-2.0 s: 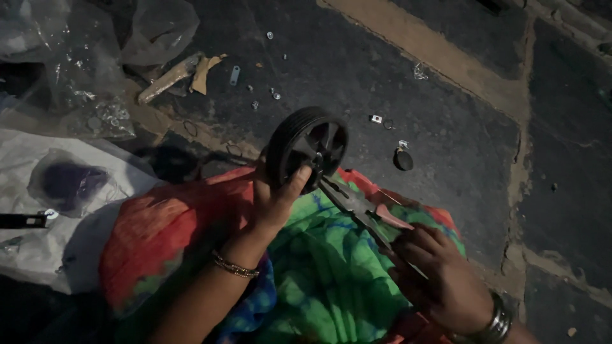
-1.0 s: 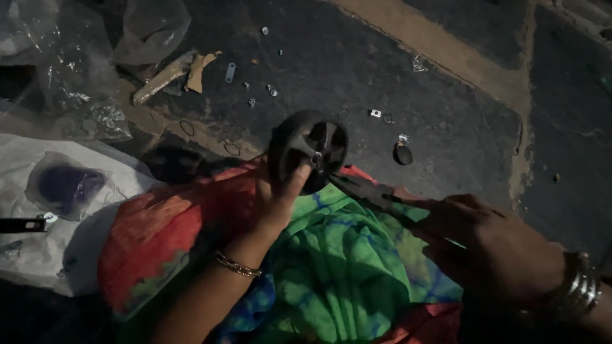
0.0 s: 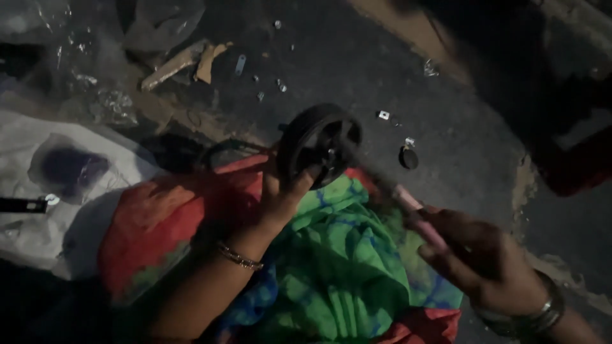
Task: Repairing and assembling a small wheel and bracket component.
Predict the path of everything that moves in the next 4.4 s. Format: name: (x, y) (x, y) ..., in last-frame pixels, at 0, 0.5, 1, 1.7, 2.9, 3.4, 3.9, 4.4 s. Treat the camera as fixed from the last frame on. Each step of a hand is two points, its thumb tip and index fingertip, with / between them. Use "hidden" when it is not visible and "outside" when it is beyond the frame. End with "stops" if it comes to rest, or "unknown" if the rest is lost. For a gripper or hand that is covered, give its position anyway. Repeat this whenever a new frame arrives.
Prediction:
black spoked wheel with bracket: (320, 146) (317, 140) (305, 141) (311, 154) (343, 196) (307, 171) (297, 164) (295, 159)
red-handled pliers: (396, 193) (379, 207) (381, 158) (370, 152) stops
left hand: (316, 170)/(314, 131) (315, 163)/(311, 130) (301, 160)/(292, 135) (304, 172)/(300, 149) (339, 192)/(349, 171) (290, 165)/(299, 152) (273, 160)/(279, 153) (275, 158)/(280, 139)
right hand: (432, 252)/(416, 223) (426, 261)/(419, 234) (381, 178)/(378, 178) (348, 189)/(351, 167) (366, 182)/(356, 159) (378, 197)/(381, 199) (363, 197)/(375, 197) (373, 169)/(378, 164)

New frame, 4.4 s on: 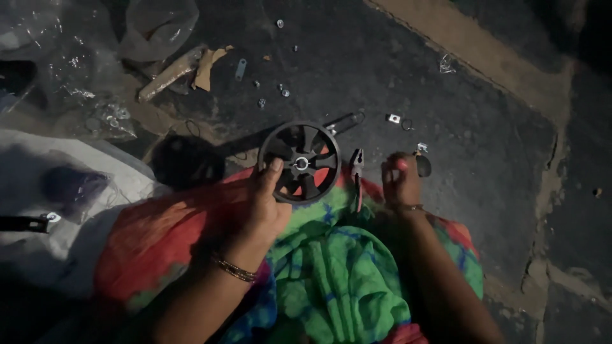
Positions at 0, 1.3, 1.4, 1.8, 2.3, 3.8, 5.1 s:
black spoked wheel with bracket: (300, 162) (343, 184) (342, 184) (332, 176) (323, 160) (319, 155) (331, 163)
red-handled screwdriver: (400, 167) (370, 155) (370, 156) (408, 162) (392, 190) (395, 212) (466, 189)
left hand: (279, 162)/(284, 140) (327, 186)/(341, 165) (325, 185)/(338, 166) (319, 178)/(328, 156) (314, 170)/(314, 154) (322, 170)/(315, 154) (327, 172)/(330, 150)
right hand: (385, 167)/(390, 161) (370, 152)/(345, 147) (366, 149)/(340, 149) (413, 153)/(394, 160) (370, 198)/(369, 180) (410, 265)/(412, 234) (498, 207)/(484, 191)

